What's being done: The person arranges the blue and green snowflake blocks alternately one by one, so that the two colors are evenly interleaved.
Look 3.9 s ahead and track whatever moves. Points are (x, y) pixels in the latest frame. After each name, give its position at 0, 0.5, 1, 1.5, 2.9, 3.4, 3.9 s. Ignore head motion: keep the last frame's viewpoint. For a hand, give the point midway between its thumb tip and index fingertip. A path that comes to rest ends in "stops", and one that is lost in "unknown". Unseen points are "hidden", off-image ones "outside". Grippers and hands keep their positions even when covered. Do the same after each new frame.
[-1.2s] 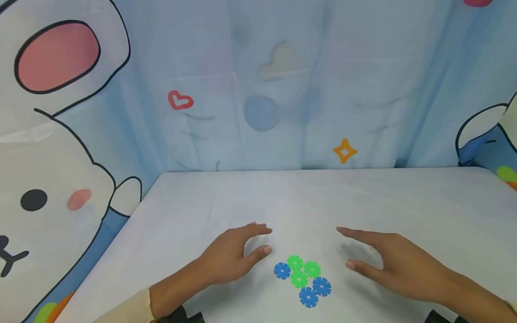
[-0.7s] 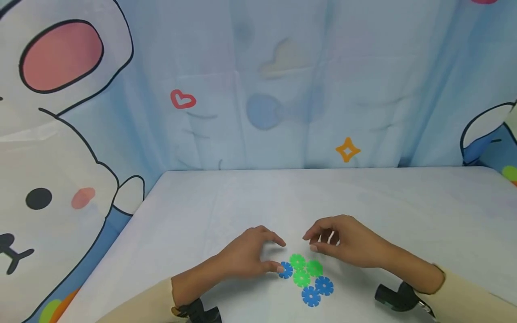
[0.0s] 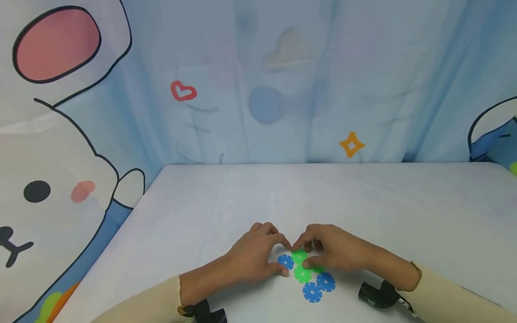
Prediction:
blue snowflake block: (285, 262) (284, 259) (284, 259) (282, 260) (273, 231) (264, 200) (262, 200)
green snowflake block: (299, 256) (299, 256) (300, 257) (302, 257) (301, 241) (291, 194) (277, 190)
left hand: (303, 258) (301, 256) (300, 257) (297, 256) (289, 230) (281, 200) (278, 198)
right hand: (311, 254) (312, 252) (314, 254) (314, 254) (313, 239) (304, 194) (291, 190)

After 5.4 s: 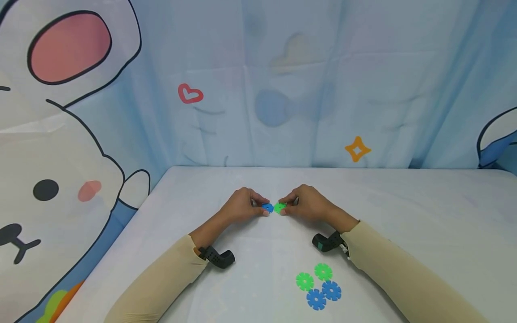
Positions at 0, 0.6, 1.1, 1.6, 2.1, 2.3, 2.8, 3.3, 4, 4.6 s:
right hand: (294, 206) (294, 206) (293, 205) (294, 205) (293, 205) (294, 205) (294, 205) (294, 205) (294, 203) (316, 219)

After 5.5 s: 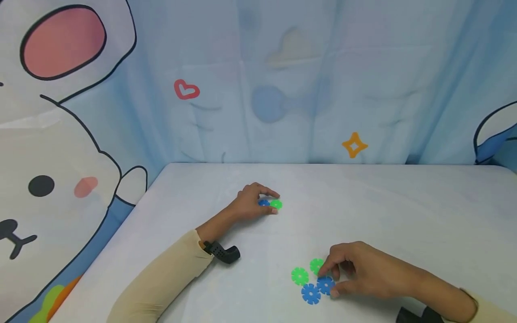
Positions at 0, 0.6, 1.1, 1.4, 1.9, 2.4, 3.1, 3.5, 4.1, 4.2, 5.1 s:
blue snowflake block: (326, 284) (326, 284) (326, 286) (328, 288) (328, 289) (327, 295) (324, 296) (326, 298) (326, 300) (327, 300) (324, 279)
right hand: (339, 281) (338, 282) (339, 284) (341, 286) (340, 285) (341, 289) (335, 291) (335, 297) (334, 299) (334, 299) (333, 275)

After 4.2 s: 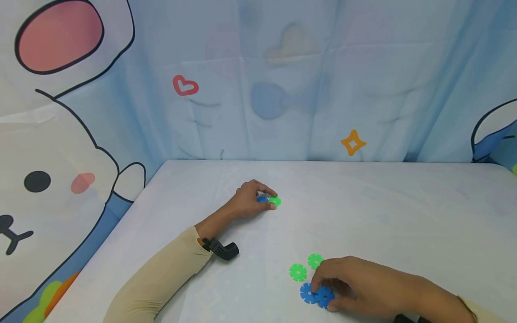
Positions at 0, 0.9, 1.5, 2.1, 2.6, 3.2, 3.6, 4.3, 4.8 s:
blue snowflake block: (325, 297) (321, 276) (296, 208) (289, 197) (288, 199) stops
right hand: (332, 295) (332, 272) (307, 208) (299, 195) (301, 196) stops

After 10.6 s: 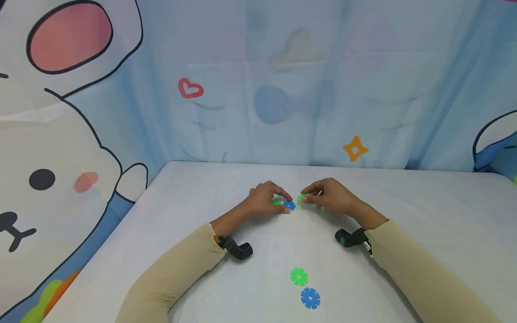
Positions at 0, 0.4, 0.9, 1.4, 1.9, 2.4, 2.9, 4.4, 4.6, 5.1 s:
right hand: (315, 196) (315, 203) (315, 204) (315, 203) (315, 203) (314, 204) (314, 205) (315, 204) (316, 203) (314, 207)

